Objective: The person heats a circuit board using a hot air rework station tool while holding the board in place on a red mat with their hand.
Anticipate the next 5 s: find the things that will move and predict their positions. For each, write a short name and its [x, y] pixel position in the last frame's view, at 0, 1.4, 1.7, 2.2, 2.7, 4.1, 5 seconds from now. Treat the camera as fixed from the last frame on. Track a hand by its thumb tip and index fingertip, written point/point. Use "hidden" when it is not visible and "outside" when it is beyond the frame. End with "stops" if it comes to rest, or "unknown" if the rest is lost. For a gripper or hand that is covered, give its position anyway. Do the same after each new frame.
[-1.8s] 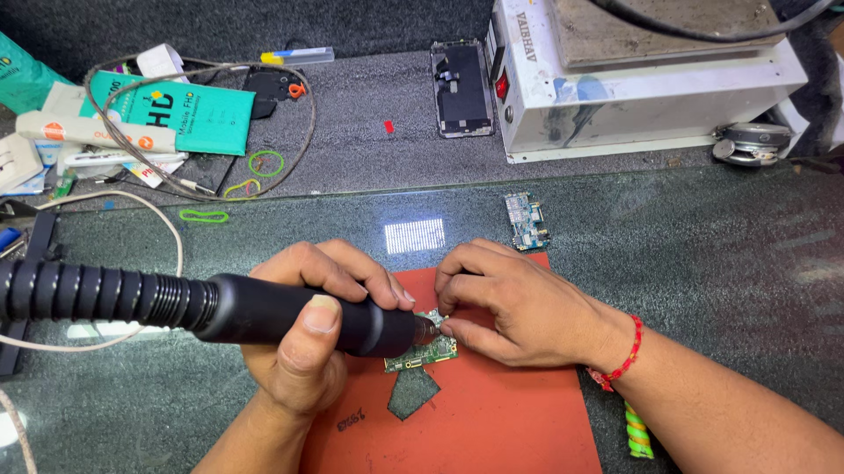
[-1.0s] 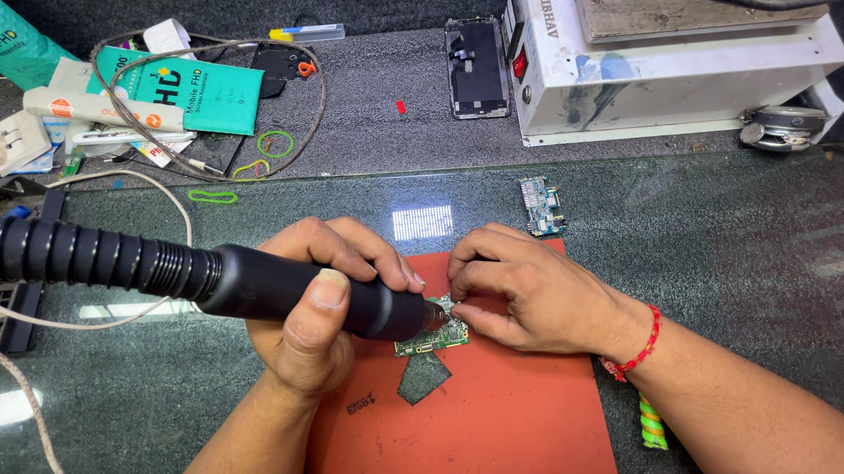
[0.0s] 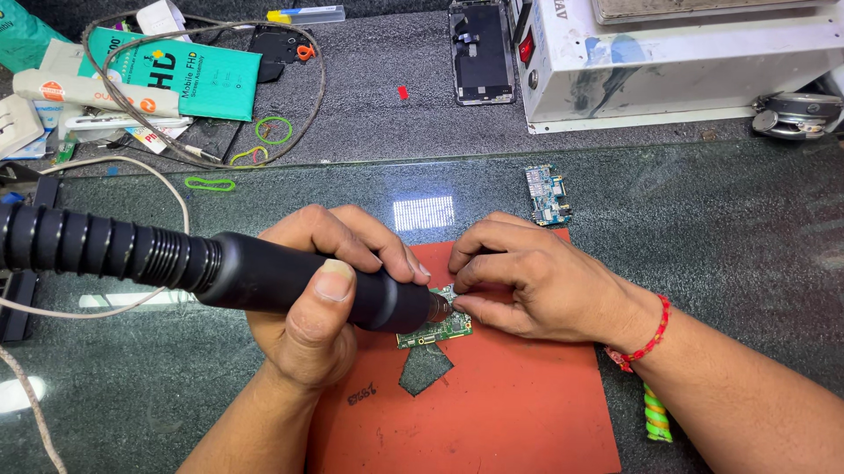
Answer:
black hot air gun: [303, 283] [286, 281] [206, 278] [282, 269] [304, 274] [290, 288] [288, 296]
green circuit board: [438, 323] [434, 318] [457, 294] [462, 308] [459, 307] [452, 295] [449, 297]
left hand: [341, 277]/[363, 274] [330, 269]/[351, 269] [159, 267]/[269, 272] [306, 254]/[344, 265] [333, 264]/[359, 267] [334, 279]/[348, 260] [306, 279]/[341, 268]
right hand: [462, 311]/[468, 295] [464, 341]/[446, 286] [475, 312]/[483, 290] [477, 345]/[456, 286] [470, 343]/[455, 287] [462, 331]/[449, 271] [478, 330]/[452, 263]

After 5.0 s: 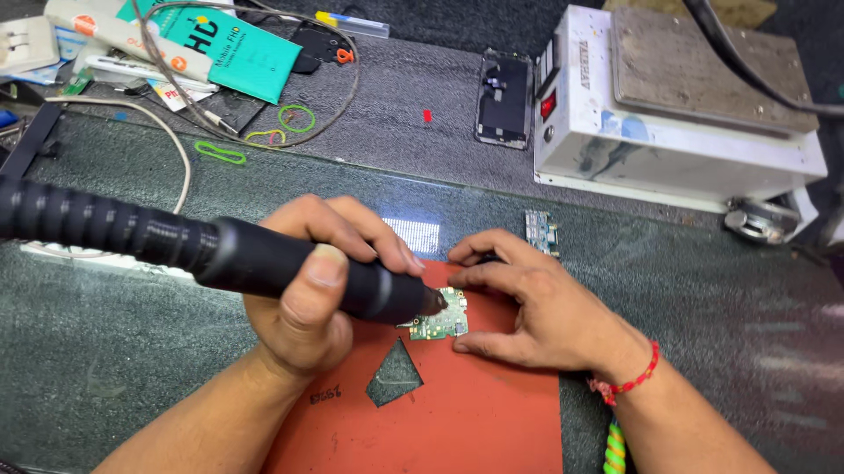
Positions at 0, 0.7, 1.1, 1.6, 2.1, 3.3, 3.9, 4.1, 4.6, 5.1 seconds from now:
black hot air gun: [306, 274] [336, 285] [324, 279] [331, 265] [319, 255] [326, 266] [331, 270] [334, 277] [326, 273] [325, 274]
left hand: [332, 261]/[357, 260] [367, 273]/[387, 268] [351, 267]/[374, 262] [356, 249]/[373, 248] [346, 228]/[362, 255] [384, 254]/[379, 282] [391, 277]/[379, 291] [397, 282]/[386, 295] [396, 275]/[377, 289] [395, 283]/[380, 296]

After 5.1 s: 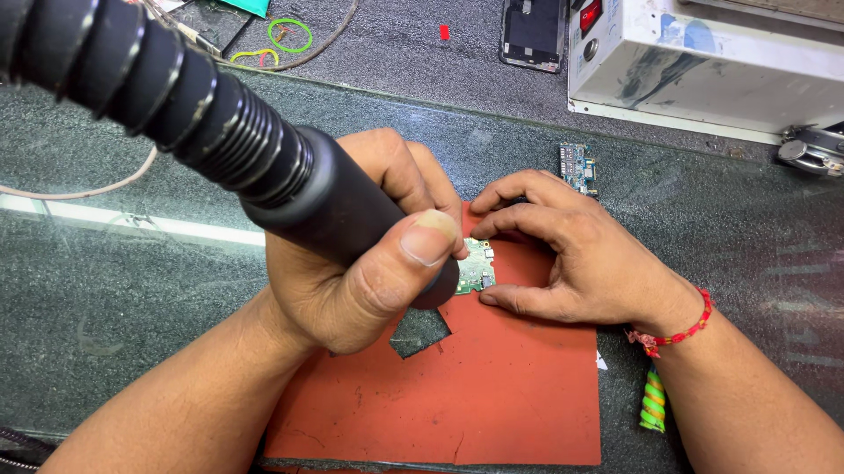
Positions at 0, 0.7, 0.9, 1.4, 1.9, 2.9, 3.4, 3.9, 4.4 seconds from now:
left hand: [439, 225]/[414, 243] [433, 224]/[407, 240] [435, 230]/[405, 245] [438, 226]/[409, 241] [428, 230]/[409, 244] [427, 228]/[406, 240] [424, 225]/[410, 235] [421, 218]/[408, 229] [426, 231]/[408, 240]

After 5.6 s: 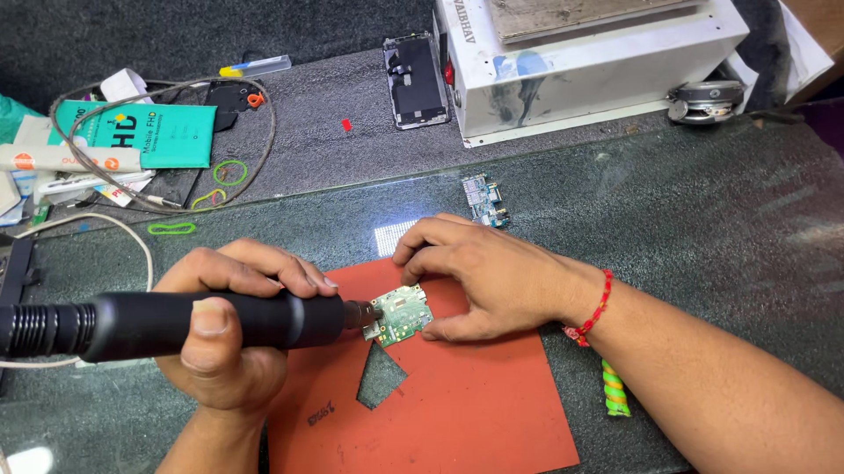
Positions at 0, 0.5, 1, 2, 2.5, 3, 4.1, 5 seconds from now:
black hot air gun: [224, 323] [234, 327] [230, 327] [234, 332] [216, 332] [217, 333] [248, 340] [196, 327]
left hand: [215, 311]/[266, 298] [215, 316]/[273, 305] [208, 325]/[265, 299] [225, 318]/[262, 298] [202, 316]/[251, 304] [203, 315]/[255, 305] [227, 341]/[270, 299] [99, 319]/[218, 294]
right hand: [433, 335]/[412, 288] [436, 337]/[417, 288] [437, 339]/[420, 290] [441, 340]/[423, 292] [441, 338]/[421, 288] [439, 338]/[420, 289] [440, 340]/[422, 293] [425, 291]/[431, 295]

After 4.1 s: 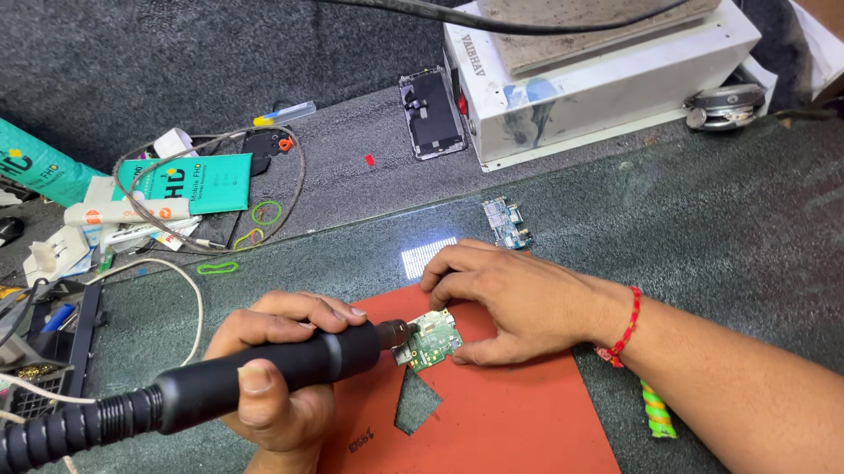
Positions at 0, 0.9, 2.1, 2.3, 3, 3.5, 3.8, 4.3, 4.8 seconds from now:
black hot air gun: [277, 370] [233, 359] [285, 366] [285, 365] [275, 366] stops
left hand: [256, 373]/[296, 330] [149, 357]/[251, 327] [264, 362]/[312, 333] [261, 365]/[314, 334] [246, 367]/[304, 333] [244, 369]/[303, 331] stops
right hand: [464, 360]/[443, 314] [445, 312]/[452, 315] unknown

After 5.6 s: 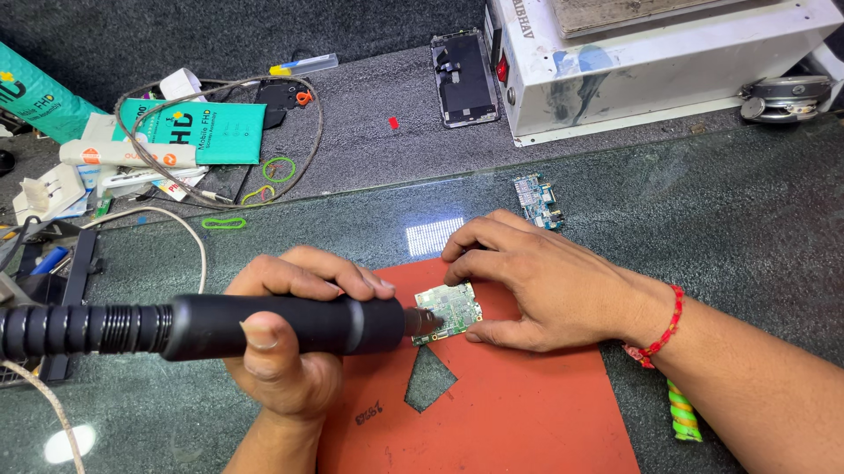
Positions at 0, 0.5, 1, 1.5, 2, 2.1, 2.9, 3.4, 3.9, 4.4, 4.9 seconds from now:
black hot air gun: [293, 325] [300, 321] [271, 301] [253, 308] [276, 323] [279, 316] [264, 320] [242, 306] [235, 302] [231, 306] [222, 309]
green circuit board: [447, 312] [447, 309] [439, 303] stops
left hand: [259, 327]/[323, 295] [270, 323]/[327, 291] [254, 287]/[309, 278] [260, 273]/[304, 275] [253, 292]/[308, 274] [244, 292]/[304, 273] [243, 324]/[312, 281] [250, 294]/[302, 297] [251, 289]/[299, 300] [242, 288]/[292, 293] [235, 308]/[289, 295]
right hand: [474, 340]/[451, 283] [476, 338]/[453, 284] [468, 328]/[448, 274] [461, 324]/[430, 274] stops

